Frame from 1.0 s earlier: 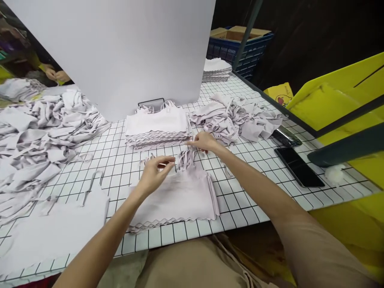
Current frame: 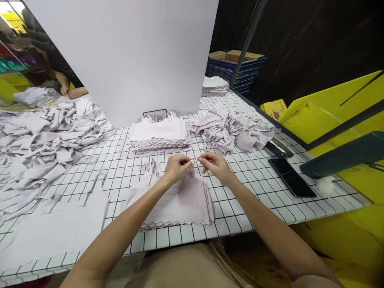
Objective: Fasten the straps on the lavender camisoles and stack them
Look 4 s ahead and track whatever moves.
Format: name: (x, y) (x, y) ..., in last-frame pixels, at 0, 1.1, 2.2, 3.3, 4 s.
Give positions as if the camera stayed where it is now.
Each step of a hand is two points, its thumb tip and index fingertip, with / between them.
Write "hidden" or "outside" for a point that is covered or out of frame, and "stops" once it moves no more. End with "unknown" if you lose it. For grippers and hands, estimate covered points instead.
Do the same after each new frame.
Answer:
lavender camisole: (179, 202) (175, 205) (175, 203) (170, 208) (170, 207)
left hand: (195, 160)/(193, 165) (185, 176)/(186, 180) (177, 191)/(173, 187) (178, 188)/(175, 192) (177, 188)/(175, 192)
right hand: (196, 160)/(197, 162) (182, 173)/(184, 173) (184, 179)/(184, 181) (175, 184)/(175, 188) (174, 184)/(174, 188)

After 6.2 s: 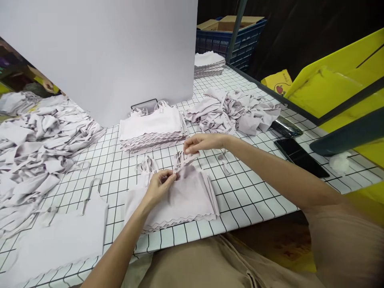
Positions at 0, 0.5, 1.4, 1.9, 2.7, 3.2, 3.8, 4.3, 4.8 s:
lavender camisole: (177, 198) (176, 199) (180, 198) (175, 197) (165, 221) stops
lavender camisole: hidden hidden hidden hidden hidden (254, 86) (270, 127) (314, 164) (187, 158)
left hand: (178, 174)/(178, 179) (176, 175)/(176, 183) (177, 175)/(178, 183) (167, 183)/(168, 173) (141, 206)/(136, 186) (139, 195)/(140, 180) (257, 153)/(238, 135) (255, 127)/(257, 127) (173, 120)/(188, 126)
right hand: (185, 156)/(187, 157) (178, 166)/(175, 166) (181, 140)/(184, 147) (184, 144)/(186, 147) (234, 136)/(229, 132) (297, 42)/(284, 65) unknown

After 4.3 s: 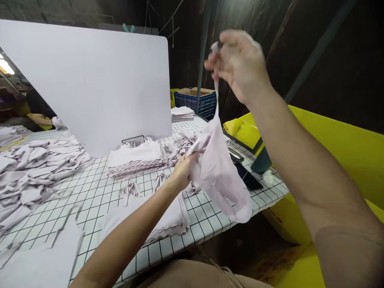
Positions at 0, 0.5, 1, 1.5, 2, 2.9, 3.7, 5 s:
lavender camisole: (217, 168) (159, 169) (163, 174) (153, 162) (139, 154) (154, 168) (129, 174) (105, 171)
left hand: (198, 153)/(199, 153) (151, 148)/(159, 151) (148, 180)/(142, 170) (140, 172)/(144, 175) (100, 138)/(110, 134) (128, 161)/(148, 158) (110, 148)/(129, 158) (112, 127)/(112, 137)
right hand: (221, 52)/(220, 43) (170, 169)/(173, 161) (170, 148)/(170, 151) (165, 138)/(155, 141) (169, 144)/(168, 147) (164, 145)/(160, 134) (145, 164)/(142, 163) (101, 146)/(91, 137)

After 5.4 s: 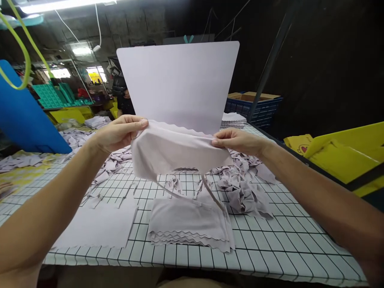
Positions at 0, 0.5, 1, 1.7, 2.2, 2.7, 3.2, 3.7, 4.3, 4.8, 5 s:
lavender camisole: (179, 150) (187, 145) (186, 140) (189, 207) (189, 216) (193, 215) (188, 214) (187, 214) (182, 207) (188, 215) (188, 216)
left hand: (150, 123)/(145, 129) (152, 133)/(143, 141) (156, 133)/(154, 136) (151, 213)/(157, 218) (168, 224)/(177, 211) (168, 200)/(173, 195) (172, 177)/(170, 180) (169, 183)/(170, 179) (180, 197)/(186, 201) (178, 196)/(184, 202) (179, 203)/(180, 205)
right hand: (211, 144)/(211, 152) (229, 124)/(232, 133) (214, 134)/(217, 132) (228, 214)/(224, 219) (212, 228)/(204, 204) (174, 175)/(170, 179) (173, 175)/(172, 176) (188, 178)/(188, 180) (186, 217)/(183, 213) (176, 192)/(184, 195) (178, 189)/(185, 193)

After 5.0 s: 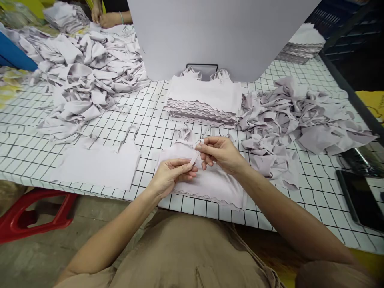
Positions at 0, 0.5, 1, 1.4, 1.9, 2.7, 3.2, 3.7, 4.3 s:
lavender camisole: (204, 180) (204, 179) (196, 177) (196, 178) (196, 178) (196, 179) (201, 173) (197, 169) (201, 174)
left hand: (195, 165)/(194, 164) (190, 158)/(191, 162) (186, 162)/(183, 161) (186, 161)/(185, 163) (184, 161)/(184, 164) (186, 159)/(185, 165) (183, 158)/(178, 158) (183, 180)/(181, 154) (215, 136)/(218, 135)
right hand: (196, 147)/(203, 152) (193, 159)/(190, 160) (189, 154)/(188, 157) (187, 156)/(186, 160) (187, 157)/(185, 160) (190, 155)/(191, 165) (177, 119)/(190, 126) (201, 199)/(204, 165) (218, 119)/(214, 120)

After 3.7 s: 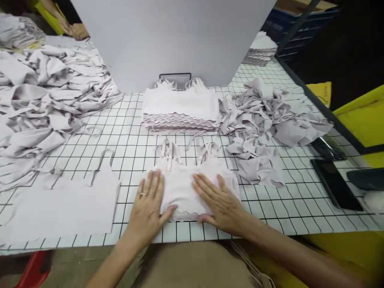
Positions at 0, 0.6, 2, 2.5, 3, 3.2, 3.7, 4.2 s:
lavender camisole: (186, 189) (193, 189) (216, 204) (217, 208) (207, 202) (208, 203) (207, 198) (199, 200)
left hand: (174, 204)/(166, 177) (199, 151)/(201, 148) (239, 142)/(227, 139) (242, 150)/(229, 151) (239, 130)/(228, 135) (234, 137)/(224, 141) (215, 167)/(213, 167) (204, 178)/(202, 179)
right hand: (196, 224)/(193, 184) (200, 129)/(196, 130) (236, 138)/(229, 134) (235, 144)/(220, 139) (225, 126)/(216, 129) (234, 127)/(225, 128) (225, 158)/(222, 160) (210, 174)/(211, 178)

